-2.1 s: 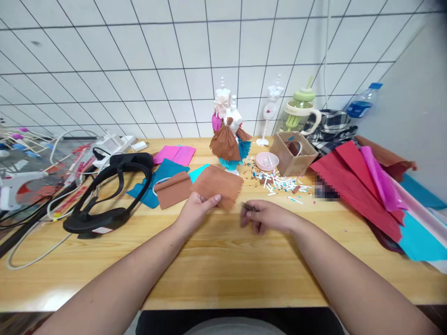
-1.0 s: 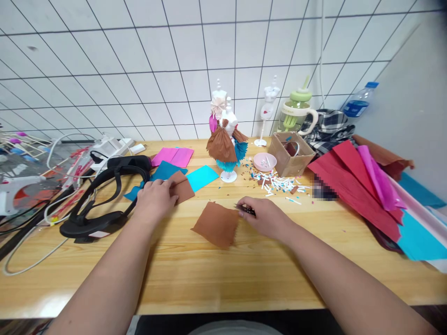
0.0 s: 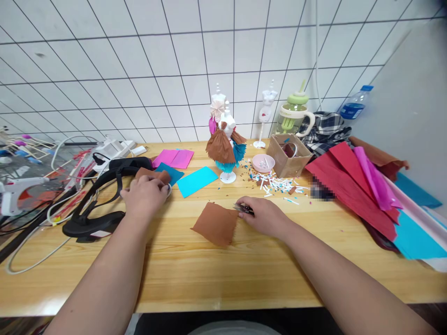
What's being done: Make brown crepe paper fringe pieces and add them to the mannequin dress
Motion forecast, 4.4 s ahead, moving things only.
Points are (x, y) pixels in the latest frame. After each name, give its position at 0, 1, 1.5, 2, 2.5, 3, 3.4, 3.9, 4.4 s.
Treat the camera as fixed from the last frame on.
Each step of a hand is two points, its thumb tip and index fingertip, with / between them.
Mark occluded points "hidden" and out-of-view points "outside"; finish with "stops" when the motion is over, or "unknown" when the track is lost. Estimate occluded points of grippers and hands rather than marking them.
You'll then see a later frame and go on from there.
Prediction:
black thread snips: (244, 208) (242, 207) (234, 224) stops
folded brown crepe paper sheet: (159, 181) (143, 171) stops
thin white tape roll: (163, 190) (166, 192) (211, 190) (222, 202) (228, 209) (234, 207) (229, 211) (234, 205) (225, 204)
right hand: (243, 214)/(238, 206) (243, 213)/(235, 206) (234, 219)/(228, 208) (235, 211)/(232, 196) (239, 208)/(233, 200) (248, 194)/(241, 198) (239, 209)/(231, 201) (244, 194)/(240, 202) (240, 207)/(231, 188)

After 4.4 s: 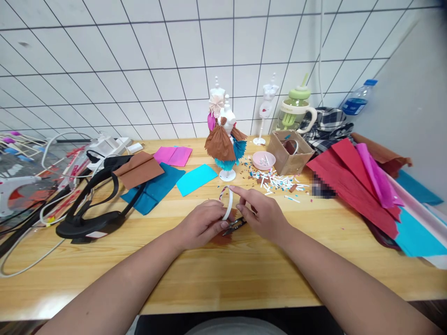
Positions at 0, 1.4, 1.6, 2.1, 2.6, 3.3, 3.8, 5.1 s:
thin white tape roll: (226, 204) (221, 201) (219, 201) (218, 201) (221, 202) (221, 200) (220, 200) (176, 184)
short white tape strip: hidden hidden hidden hidden hidden (236, 203) (227, 212) (232, 208)
left hand: (227, 225)/(233, 225) (227, 218)/(230, 214) (225, 214)/(229, 209) (225, 214)/(229, 209) (225, 216)/(232, 210) (224, 212)/(228, 212) (219, 205)/(219, 215) (230, 211)/(229, 214)
right hand: (241, 206)/(231, 187) (236, 210)/(244, 210) (248, 196)/(250, 189) (264, 189)/(261, 167) (240, 203)/(237, 203) (240, 201)/(238, 204) (237, 216)/(237, 220) (238, 206)/(240, 210)

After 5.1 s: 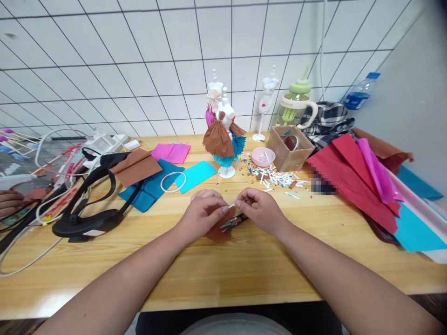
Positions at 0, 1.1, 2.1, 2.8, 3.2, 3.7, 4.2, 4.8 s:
short white tape strip: (231, 206) (231, 202) (226, 194) (230, 202) (231, 203) (229, 199) (227, 205) (227, 205)
left hand: (229, 208)/(229, 212) (230, 209)/(233, 208) (217, 205)/(229, 203) (230, 209)/(236, 208) (230, 210)/(237, 208) (224, 206)/(227, 208) (225, 206)/(228, 210) (227, 208)/(229, 211)
right hand: (237, 203)/(239, 207) (234, 205)/(231, 207) (235, 204)/(230, 199) (235, 208)/(231, 206) (236, 206)/(234, 206) (232, 209)/(224, 208) (233, 209)/(227, 208) (233, 210)/(228, 209)

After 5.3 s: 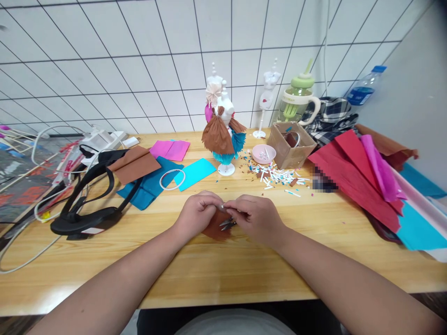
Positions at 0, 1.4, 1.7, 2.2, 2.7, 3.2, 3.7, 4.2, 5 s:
left hand: (215, 207)/(226, 211) (221, 206)/(228, 208) (221, 206)/(228, 209) (224, 205)/(229, 209) (224, 208)/(227, 212) (229, 211)/(232, 212) (226, 208)/(230, 210) stops

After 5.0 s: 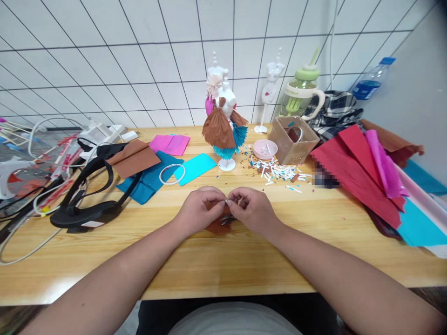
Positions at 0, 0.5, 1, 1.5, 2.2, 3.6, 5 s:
short white tape strip: (226, 200) (226, 200) (225, 199) (226, 201) (235, 195) hidden hidden
right hand: (230, 205)/(228, 205) (230, 204)/(227, 203) (230, 202)/(228, 202) (231, 205)/(230, 205) (244, 192)/(243, 193) (256, 180)/(246, 175) (232, 207)/(233, 207)

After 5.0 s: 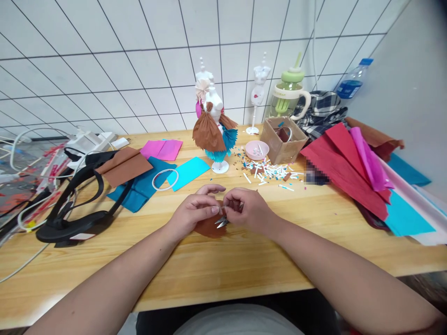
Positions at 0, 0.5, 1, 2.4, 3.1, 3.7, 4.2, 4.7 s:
brown crepe paper square with fringed edge: (212, 223) (212, 223) (212, 223) (211, 219) (220, 202) (214, 201) (217, 199) (219, 199)
black thread snips: (224, 222) (224, 222) (224, 222) (224, 222) (261, 178) (263, 183) stops
left hand: (220, 209)/(222, 212) (219, 205)/(221, 207) (223, 207)/(224, 211) (213, 222)/(218, 210) (219, 216)/(221, 208) (218, 222)/(217, 221) (217, 218)/(221, 221) (218, 215)/(221, 217)
right hand: (226, 210)/(227, 210) (239, 199)/(233, 196) (227, 206)/(222, 204) (241, 198)/(236, 192) (264, 176)/(262, 176) (225, 219)/(225, 219) (228, 215)/(231, 217) (230, 211)/(232, 214)

